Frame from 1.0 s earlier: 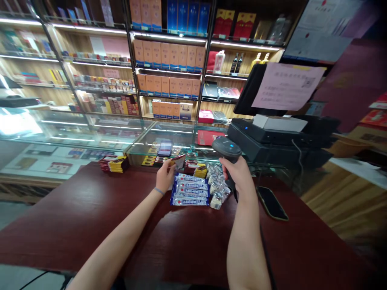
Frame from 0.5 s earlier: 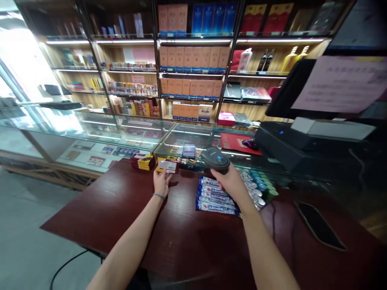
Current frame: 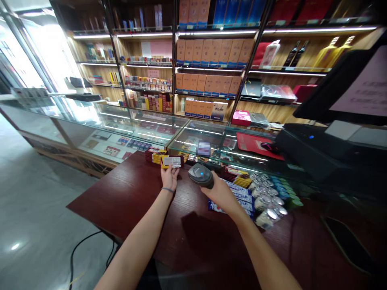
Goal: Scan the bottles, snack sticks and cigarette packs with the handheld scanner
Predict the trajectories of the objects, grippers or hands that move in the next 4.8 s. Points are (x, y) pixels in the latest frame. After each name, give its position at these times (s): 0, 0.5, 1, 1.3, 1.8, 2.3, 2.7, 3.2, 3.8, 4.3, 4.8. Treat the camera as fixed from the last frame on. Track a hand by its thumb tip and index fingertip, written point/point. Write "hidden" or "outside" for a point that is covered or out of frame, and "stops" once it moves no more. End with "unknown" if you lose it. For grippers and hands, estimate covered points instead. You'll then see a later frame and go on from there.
black handheld barcode scanner: (202, 176) (204, 176) (216, 170) (220, 168) (221, 168) (242, 166) (263, 165) (311, 171) (326, 176) (319, 171) (258, 164)
yellow and maroon flat pack: (172, 162) (172, 162) (156, 149) (157, 152) stops
yellow and maroon flat pack: (238, 174) (238, 174) (238, 174) (238, 174) (238, 174) (238, 174) (238, 174) (238, 174) (240, 173) (224, 168) (182, 162)
left hand: (171, 164)/(168, 163) (170, 162)/(168, 164) (154, 151)/(154, 149) (155, 157)/(158, 155) (159, 159)/(161, 154) (162, 159)/(163, 152) (186, 157)/(186, 150) (234, 174)/(237, 166) (239, 180)/(243, 180) (223, 173)/(226, 169) (183, 165)/(178, 164)
right hand: (202, 188)/(202, 177) (203, 188)/(203, 176) (213, 179)/(213, 169) (215, 177)/(215, 167) (215, 176)/(216, 167) unknown

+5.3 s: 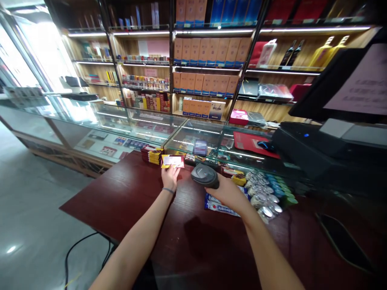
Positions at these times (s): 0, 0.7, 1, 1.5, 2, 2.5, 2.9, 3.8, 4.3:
black handheld barcode scanner: (206, 176) (212, 171) (216, 169) (217, 168) (218, 169) (249, 164) (283, 166) (322, 176) (307, 168)
yellow and maroon flat pack: (173, 161) (166, 155) (155, 147) (154, 150) (156, 149) (159, 148) (155, 149) stops
yellow and maroon flat pack: (233, 173) (233, 173) (233, 173) (233, 173) (233, 173) (233, 173) (233, 173) (236, 174) (221, 166)
left hand: (172, 164)/(170, 163) (165, 158)/(164, 158) (151, 151)/(154, 146) (151, 155)/(156, 152) (156, 158)/(159, 151) (166, 151)/(165, 144) (206, 161)/(208, 154) (235, 179)/(238, 179) (218, 169)/(222, 164)
right hand: (207, 187)/(202, 175) (210, 182)/(210, 171) (211, 179)/(212, 169) (214, 178)/(214, 167) (214, 176)/(214, 167) (239, 172)/(242, 173) (269, 174)/(278, 177) (304, 178)/(311, 185) (291, 173)/(300, 180)

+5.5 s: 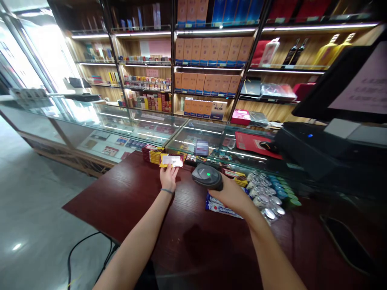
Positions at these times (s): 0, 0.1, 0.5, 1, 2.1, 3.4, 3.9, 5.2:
black handheld barcode scanner: (208, 177) (209, 177) (214, 172) (220, 170) (225, 169) (322, 181) (312, 173) (223, 177)
yellow and maroon flat pack: (172, 160) (171, 161) (171, 159) (150, 144) (155, 149) stops
blue and white snack stick: hidden hidden hidden hidden hidden (236, 188) (211, 172) (187, 171)
left hand: (170, 163)/(168, 163) (171, 163)/(168, 164) (168, 162)/(167, 164) (147, 150)/(149, 145) (158, 158)/(159, 151) (239, 200)/(239, 195) (207, 169)/(208, 169) (190, 170)/(191, 168)
right hand: (210, 191)/(207, 177) (210, 189)/(208, 178) (214, 185)/(213, 174) (217, 181)/(216, 168) (222, 177)/(222, 167) (305, 185)/(319, 195) (292, 179)/(303, 185) (225, 188)/(220, 174)

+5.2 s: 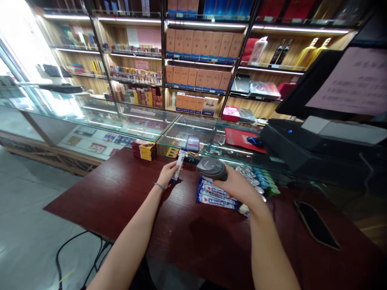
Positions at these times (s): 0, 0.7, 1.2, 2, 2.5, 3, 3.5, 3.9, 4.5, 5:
black handheld barcode scanner: (213, 170) (221, 164) (220, 164) (225, 163) (231, 162) (258, 163) (282, 165) (274, 160) (214, 169) (214, 169)
blue and white snack stick: (178, 166) (147, 164) (137, 164) (138, 159) stops
blue and white snack stick: hidden hidden hidden hidden hidden hidden (229, 180) (213, 165) (181, 167) (181, 167)
left hand: (182, 165)/(182, 163) (144, 166)/(150, 163) (137, 167)/(141, 163) (139, 168)/(142, 161) (143, 166)/(144, 159) (201, 177)/(205, 171) (221, 184)/(224, 181) (204, 165)/(204, 160) (181, 161)/(182, 160) (181, 161)/(182, 160)
right hand: (214, 181)/(210, 168) (218, 175)/(217, 165) (216, 174)/(217, 166) (219, 173)/(221, 169) (225, 173)/(226, 163) (250, 172)/(247, 162) (269, 173)/(278, 176) (261, 170)/(268, 171) (215, 181)/(214, 168) (215, 180)/(214, 167)

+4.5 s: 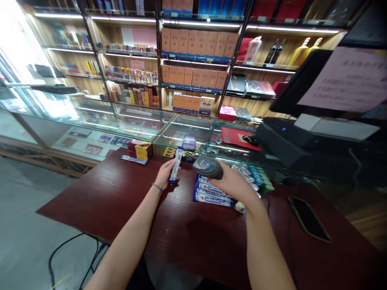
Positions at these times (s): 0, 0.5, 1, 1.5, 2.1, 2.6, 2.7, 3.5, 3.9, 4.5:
black handheld barcode scanner: (209, 168) (209, 167) (213, 164) (210, 164) (210, 165) (210, 165) (211, 164) (246, 164) (269, 168) (260, 160)
blue and white snack stick: (176, 166) (176, 166) (158, 158) (133, 171) (131, 166) stops
blue and white snack stick: hidden hidden hidden hidden hidden hidden hidden (216, 179) (215, 181) (189, 163)
left hand: (177, 161)/(178, 160) (177, 161)/(179, 159) (159, 162)/(159, 156) (132, 171)/(136, 169) (134, 170)/(136, 164) (135, 169)/(137, 162) (135, 169)/(137, 162) (210, 188)/(213, 182) (218, 193)/(220, 190) (190, 164)/(190, 160)
right hand: (210, 179)/(209, 167) (210, 179)/(209, 166) (211, 175)/(211, 163) (209, 176)/(207, 165) (207, 174)/(208, 168) (208, 175)/(208, 167) (208, 174)/(208, 164) (242, 175)/(239, 166) (262, 179)/(263, 174) (251, 170)/(252, 164)

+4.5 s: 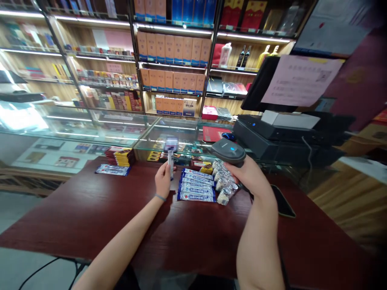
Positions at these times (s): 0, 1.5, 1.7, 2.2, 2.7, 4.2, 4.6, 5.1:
black handheld barcode scanner: (229, 154) (194, 166) (195, 165) (198, 164) (192, 165) (188, 165) (208, 162) (232, 160)
blue and white snack stick: (171, 164) (159, 168) (160, 167) (135, 155) (108, 179) (104, 176) (112, 176) (112, 176)
left hand: (170, 165)/(172, 161) (159, 165)/(160, 164) (160, 165)/(159, 163) (139, 159)/(134, 155) (108, 181)/(113, 178) (121, 177)/(124, 170) (166, 175)/(170, 170) (198, 183)/(203, 178)
right hand: (222, 164)/(224, 159) (196, 177)/(193, 165) (196, 176)/(195, 164) (198, 174)/(196, 161) (191, 176)/(189, 164) (188, 177)/(186, 163) (207, 174)/(204, 161) (228, 170)/(225, 160)

